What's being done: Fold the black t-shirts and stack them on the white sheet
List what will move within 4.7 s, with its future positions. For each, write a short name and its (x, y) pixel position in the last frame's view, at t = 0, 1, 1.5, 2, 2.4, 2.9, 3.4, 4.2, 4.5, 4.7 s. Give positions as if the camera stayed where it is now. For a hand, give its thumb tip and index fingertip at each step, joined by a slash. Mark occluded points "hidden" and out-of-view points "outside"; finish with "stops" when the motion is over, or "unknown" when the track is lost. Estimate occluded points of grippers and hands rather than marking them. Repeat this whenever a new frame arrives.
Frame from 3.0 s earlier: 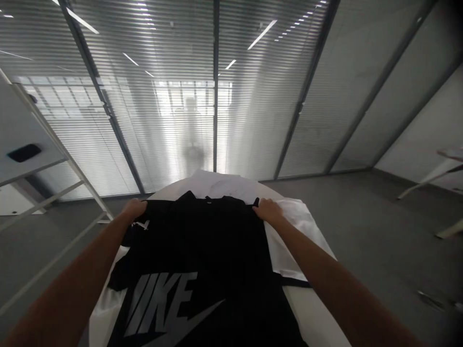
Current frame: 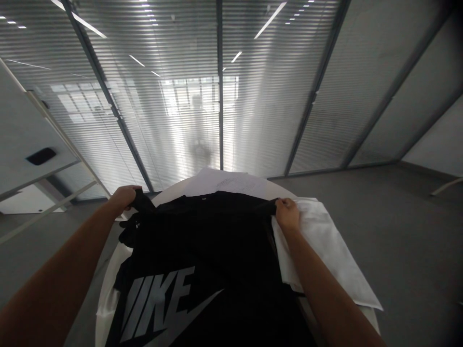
black Nike t-shirt: (206, 275) (215, 273) (218, 275) (214, 276) (212, 275) (211, 274) (200, 278) (204, 276) (206, 274) (212, 263)
right hand: (279, 201)/(276, 201) (290, 205)/(291, 203) (275, 197)/(274, 200) (265, 199)/(266, 204) (254, 202)/(248, 195) (225, 223)/(224, 209) (223, 229)/(223, 217) (240, 207)/(245, 208) (240, 199)/(239, 199) (253, 182)/(250, 179)

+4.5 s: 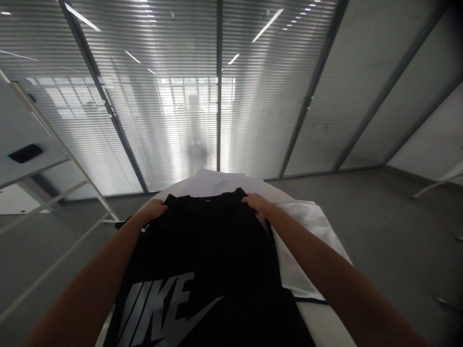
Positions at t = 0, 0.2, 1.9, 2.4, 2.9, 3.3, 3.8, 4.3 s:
black Nike t-shirt: (204, 280) (211, 268) (219, 315) (207, 313) (207, 313) (212, 290) (219, 272) (218, 273)
left hand: (168, 209)/(167, 211) (174, 193)/(174, 192) unknown
right hand: (240, 202)/(239, 202) (253, 185)/(250, 182) outside outside (267, 230)/(264, 231) (254, 217)/(257, 219) (250, 203)/(248, 202) (235, 191)/(232, 190)

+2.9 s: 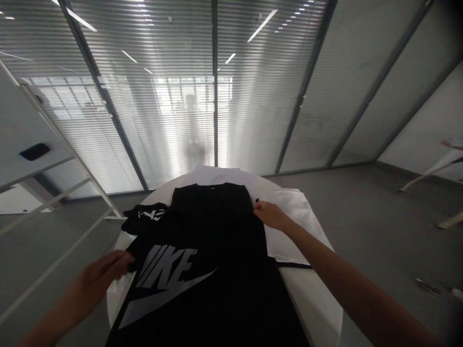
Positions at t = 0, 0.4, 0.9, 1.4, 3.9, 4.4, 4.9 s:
black Nike t-shirt: (204, 270) (209, 262) (215, 249) (214, 247) (179, 273) (197, 267) (212, 261)
right hand: (255, 212)/(254, 213) (245, 204)/(249, 205) (243, 192)/(241, 192) (229, 181)/(226, 180) (210, 224)/(212, 228) (219, 206)/(218, 204) (238, 237)/(237, 234)

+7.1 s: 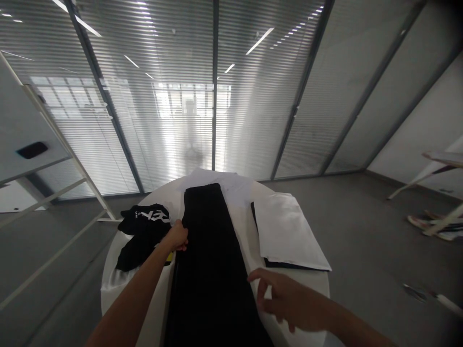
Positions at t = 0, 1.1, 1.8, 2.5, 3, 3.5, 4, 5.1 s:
black Nike t-shirt: (210, 267) (206, 242) (209, 231) (209, 243) (209, 252) stops
left hand: (187, 230)/(188, 230) (192, 195)/(189, 197) (197, 181)/(196, 174) (189, 202)/(191, 199) (184, 218)/(189, 222) (190, 212)/(182, 204) (188, 209)/(182, 200) (185, 213)/(183, 195)
right hand: (261, 303)/(249, 283) (219, 190)/(220, 189) (225, 182)/(223, 177) (228, 196)/(225, 195) (230, 213)/(224, 215) (222, 215)/(221, 217) (224, 210)/(223, 206) (219, 209)/(221, 209)

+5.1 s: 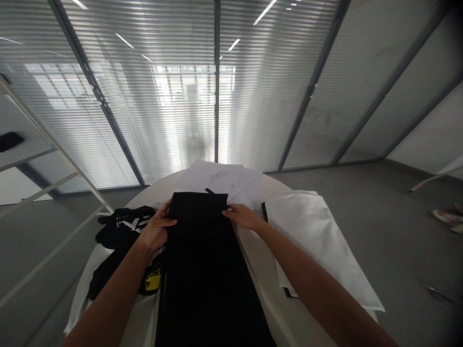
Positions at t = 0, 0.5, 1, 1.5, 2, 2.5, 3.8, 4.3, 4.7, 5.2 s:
black Nike t-shirt: (207, 273) (211, 270) (213, 278) (217, 308) (221, 312) (222, 313) (207, 291) (210, 260) (212, 261) (211, 276)
left hand: (178, 222)/(177, 196) (179, 216)/(178, 194) (183, 219)/(181, 210) (177, 243)/(184, 239) (179, 248)/(189, 253) (186, 235)/(189, 235) (188, 243)/(192, 232) (183, 236)/(184, 221) (177, 249)/(181, 248) (191, 244)/(199, 239)
right hand: (223, 213)/(224, 212) (229, 202)/(233, 200) (239, 208)/(238, 201) (252, 233)/(249, 232) (252, 238)/(249, 243) (252, 241)/(250, 241) (240, 243)/(239, 235) (246, 226)/(245, 224) (254, 245)/(248, 246) (251, 253)/(246, 260)

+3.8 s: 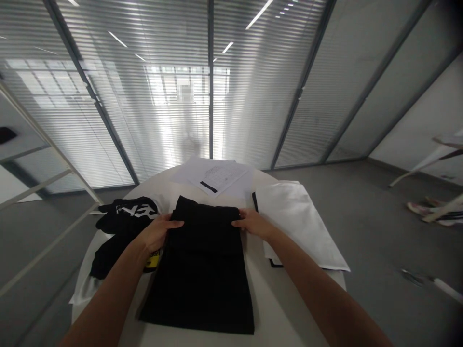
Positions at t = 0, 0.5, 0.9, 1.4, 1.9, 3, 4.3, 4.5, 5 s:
black Nike t-shirt: (203, 265) (206, 238) (207, 237) (206, 251) (208, 256) (214, 270) (298, 219) (298, 220) (295, 221)
left hand: (185, 224)/(188, 216) (181, 217)/(182, 206) (176, 229)/(179, 228) (188, 224)/(195, 222) (199, 227)/(197, 221) (196, 225)/(199, 217) (185, 219)/(188, 220) stops
right hand: (232, 225)/(232, 219) (237, 208)/(237, 208) (244, 222)/(239, 224) (242, 232)/(237, 238) (218, 238)/(216, 222) (226, 244)/(221, 240) (306, 202)/(304, 205) (307, 209)/(308, 210) (306, 210)/(318, 203)

